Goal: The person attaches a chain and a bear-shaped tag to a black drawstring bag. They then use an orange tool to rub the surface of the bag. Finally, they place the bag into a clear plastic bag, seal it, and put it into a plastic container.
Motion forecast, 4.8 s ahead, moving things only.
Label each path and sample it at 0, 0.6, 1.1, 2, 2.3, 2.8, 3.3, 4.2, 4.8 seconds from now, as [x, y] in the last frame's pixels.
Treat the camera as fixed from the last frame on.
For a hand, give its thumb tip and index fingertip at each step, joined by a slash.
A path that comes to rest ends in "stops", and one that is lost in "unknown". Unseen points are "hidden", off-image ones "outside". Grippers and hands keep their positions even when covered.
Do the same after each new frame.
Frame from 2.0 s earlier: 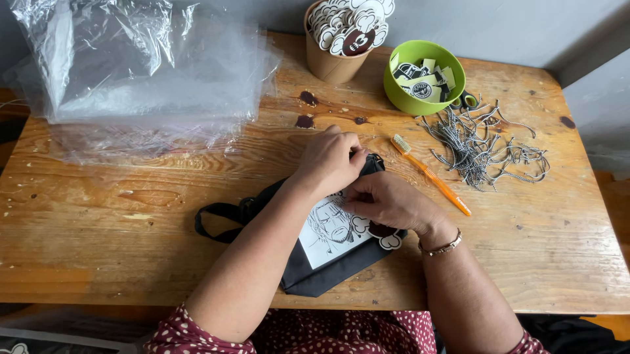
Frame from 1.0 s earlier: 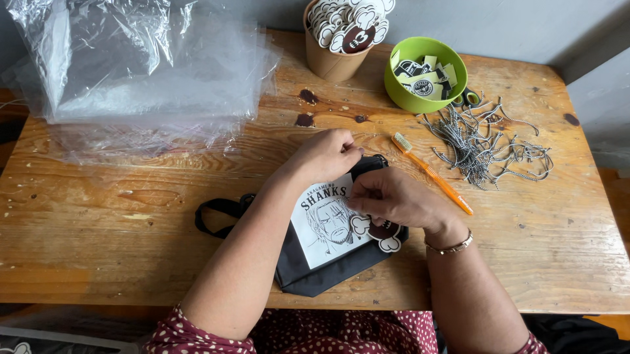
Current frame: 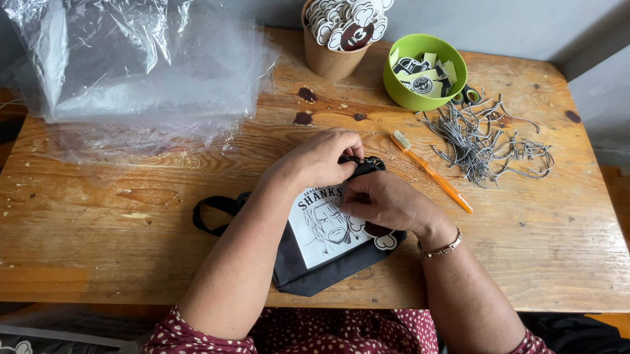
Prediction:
brown bear-shaped crossbones tag with chain: [377, 226] [372, 215] [368, 210] [376, 214] [377, 215] [380, 216] [380, 217] [380, 215] [378, 212]
left hand: [354, 165]/[358, 159] [356, 151]/[356, 149] [359, 159]/[366, 157] stops
right hand: [344, 209]/[345, 206] [352, 195]/[352, 196] [365, 170]/[365, 160] [367, 165]/[369, 165] [368, 166]/[369, 165] [374, 165]/[373, 167] [375, 169]/[373, 170] [371, 162]/[375, 164] [366, 162]/[367, 163]

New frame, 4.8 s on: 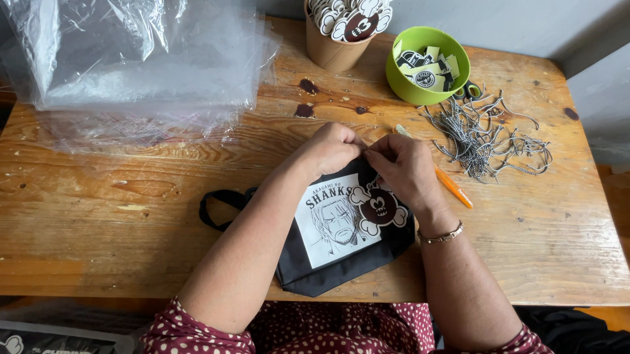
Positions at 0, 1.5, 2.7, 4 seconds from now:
brown bear-shaped crossbones tag with chain: [379, 206] [376, 208] [382, 211] [387, 217]
right hand: [368, 156]/[369, 157] [368, 158]/[368, 160] [372, 153]/[370, 155] [377, 166]/[370, 166]

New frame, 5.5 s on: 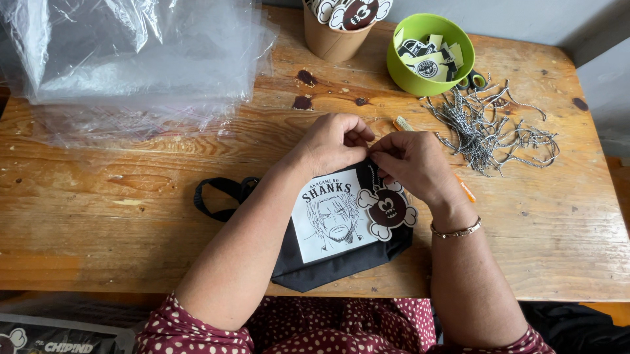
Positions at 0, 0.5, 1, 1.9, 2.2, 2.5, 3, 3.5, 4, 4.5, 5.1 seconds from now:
brown bear-shaped crossbones tag with chain: [387, 208] [386, 206] [386, 205] [385, 205] [384, 206] [385, 207] [380, 196] [378, 187] [370, 179] [369, 176] [374, 177]
left hand: [365, 152]/[373, 140] [371, 145]/[372, 136] [363, 144]/[372, 135] [359, 143]/[368, 131] [356, 140]/[363, 128] [358, 141]/[365, 129] [361, 138]/[367, 124] [366, 140]/[373, 123] [370, 132]/[376, 121] [367, 148]/[379, 128] [373, 134]/[376, 137]
right hand: [376, 159]/[373, 157] [378, 149]/[374, 145] [372, 148]/[370, 144] [373, 152]/[371, 147] [376, 157]/[377, 149] [367, 183]/[374, 169] [373, 159]/[371, 158] [369, 137]/[364, 139] [379, 137]/[374, 139] [379, 145]/[378, 143] [375, 133]/[373, 132]

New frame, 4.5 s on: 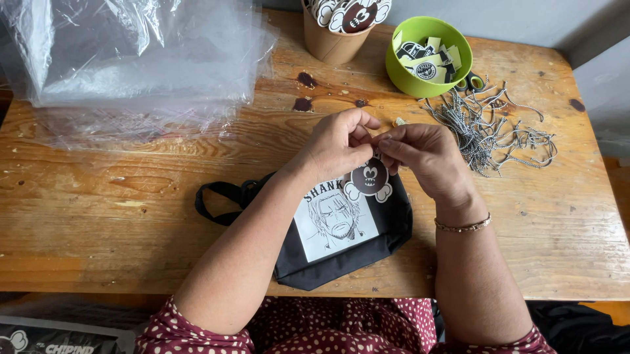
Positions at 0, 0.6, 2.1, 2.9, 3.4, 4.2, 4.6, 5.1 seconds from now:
brown bear-shaped crossbones tag with chain: [369, 176] [374, 177] [390, 181] [385, 188] [384, 185] stops
left hand: [367, 148]/[379, 129] [373, 135]/[376, 138] [366, 135]/[366, 140] [379, 136]/[381, 137] [377, 149]/[385, 144] [380, 148]/[379, 148] [377, 152]/[377, 148] [372, 156]/[381, 148]
right hand: [378, 145]/[378, 144] [374, 133]/[373, 133] [375, 139]/[388, 141] [370, 151]/[376, 148] [376, 144]/[381, 144] [380, 146]/[385, 143] [383, 149]/[387, 146] [376, 151]/[379, 139]

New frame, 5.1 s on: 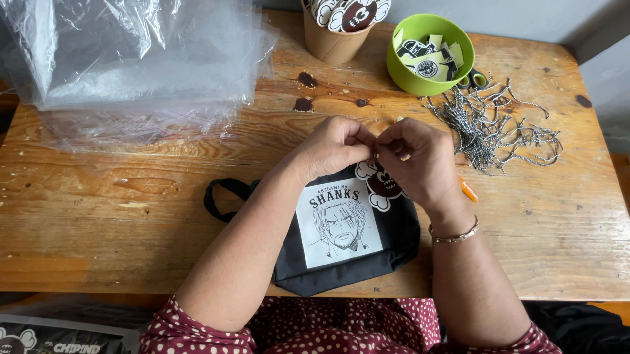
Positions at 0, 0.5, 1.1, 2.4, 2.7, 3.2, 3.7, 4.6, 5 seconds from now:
black pouch with Shanks print: [342, 226] [342, 227] [342, 226] [342, 226] [342, 226] [342, 225] [342, 227] [340, 227] [344, 210]
brown bear-shaped crossbones tag with chain: [385, 182] [384, 184] [387, 181] [388, 181] [388, 181] [389, 181] [390, 199] [384, 202] [392, 190]
left hand: [373, 155]/[383, 147] [381, 145]/[390, 146] [379, 148]/[379, 151] [379, 145]/[378, 148] [367, 135]/[371, 141] [373, 138]/[378, 142] [358, 204]/[356, 166] [323, 180]/[309, 169] [344, 164]/[316, 156]
right hand: [378, 150]/[380, 139] [377, 154]/[377, 149] [383, 147]/[380, 147] [382, 146]/[380, 144] [380, 154]/[379, 149] [387, 175]/[383, 162] [383, 174]/[387, 165] [375, 183]/[379, 162] [374, 177]/[385, 149]

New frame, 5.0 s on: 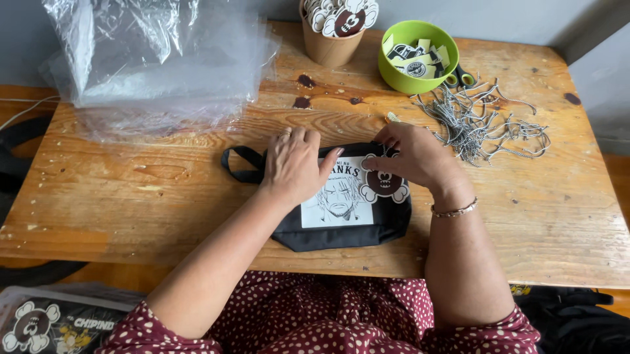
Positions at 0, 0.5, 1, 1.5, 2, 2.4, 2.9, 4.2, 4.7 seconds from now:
black pouch with Shanks print: [339, 197] [338, 184] [335, 182] [335, 180] [335, 185] [336, 188] [340, 191] stops
brown bear-shaped crossbones tag with chain: [384, 179] [383, 171] [379, 168] [379, 166] [370, 174] [382, 185] [389, 187] [389, 189] [387, 194]
left hand: [337, 152]/[314, 147] [343, 140]/[319, 137] [340, 137]/[315, 137] [338, 138]/[317, 135] [334, 134]/[323, 133] [323, 137]/[307, 138] [313, 149]/[303, 145] [310, 145]/[302, 130] [308, 137]/[299, 134]
right hand: [366, 166]/[378, 142] [375, 154]/[393, 139] [397, 156]/[395, 138] [366, 171]/[367, 155] [351, 147]/[349, 135] [344, 145]/[357, 144] [348, 149]/[365, 151] [341, 154]/[365, 163] [342, 153]/[355, 170]

